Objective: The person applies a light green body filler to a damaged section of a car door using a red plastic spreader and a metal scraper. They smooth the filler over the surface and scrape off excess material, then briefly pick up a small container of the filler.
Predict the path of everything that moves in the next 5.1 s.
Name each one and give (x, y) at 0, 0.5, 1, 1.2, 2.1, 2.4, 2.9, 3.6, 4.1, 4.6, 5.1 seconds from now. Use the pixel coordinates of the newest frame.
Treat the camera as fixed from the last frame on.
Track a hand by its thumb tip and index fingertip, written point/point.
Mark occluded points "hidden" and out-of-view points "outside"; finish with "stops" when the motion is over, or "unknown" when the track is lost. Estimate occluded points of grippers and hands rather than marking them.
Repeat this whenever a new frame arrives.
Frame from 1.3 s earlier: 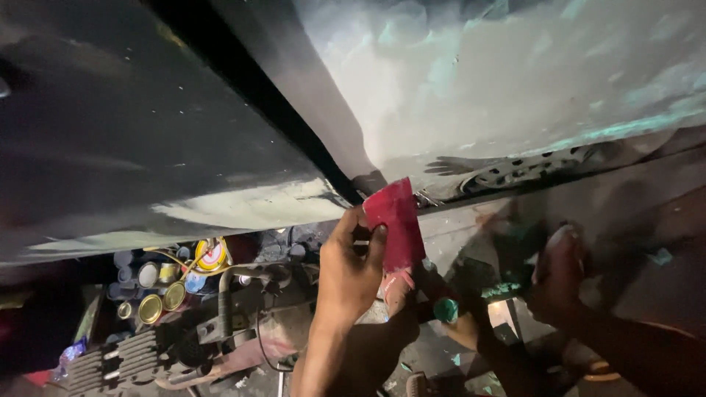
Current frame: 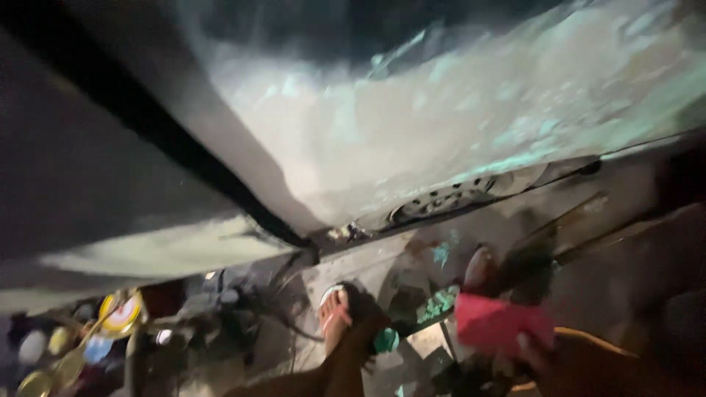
red plastic spreader: (504, 326) (461, 329) (510, 353) (509, 347) (421, 260) (440, 264) (451, 272) (476, 245) (509, 262) (523, 249) (505, 239)
small red can of green filler: (385, 341) (385, 341) (366, 260) (333, 325) (221, 291) (179, 338) (239, 347) (316, 242) (314, 299) (269, 358) (270, 387)
left hand: (358, 299)/(348, 276) (349, 275)/(340, 268) (347, 254)/(373, 260) (290, 295)/(345, 265) (159, 306)/(247, 249) (121, 363)/(229, 269) (183, 337)/(278, 284) (319, 250)/(300, 194) (288, 316)/(308, 234) (270, 385)/(217, 260) outside/(212, 277)
right hand: (523, 335)/(508, 353) (469, 353)/(471, 338) (534, 373)/(521, 377) (541, 372)/(516, 357) (435, 284)/(441, 276) (445, 284)/(450, 281) (460, 290)/(463, 289) (496, 261)/(497, 278) (545, 290)/(532, 265) (545, 259)/(539, 258) (529, 253)/(521, 248)

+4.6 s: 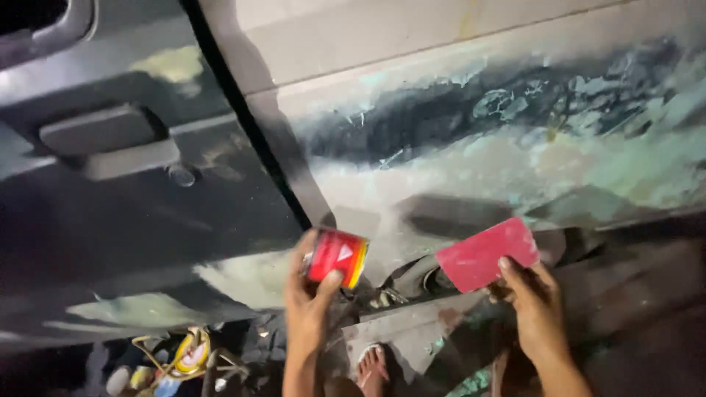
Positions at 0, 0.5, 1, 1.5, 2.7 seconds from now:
red plastic spreader: (487, 255) (483, 256) (479, 248) (469, 254) (476, 253)
small red can of green filler: (336, 259) (337, 257) (328, 262) (346, 247) (325, 256)
left hand: (335, 277)/(313, 235) (351, 279)/(314, 234) (358, 305)/(281, 252) (347, 262)/(330, 228) (288, 258)/(319, 231)
right hand: (499, 259)/(499, 262) (498, 263)/(497, 264) (497, 263)/(498, 255) (485, 262)/(486, 264) (489, 261)/(489, 263)

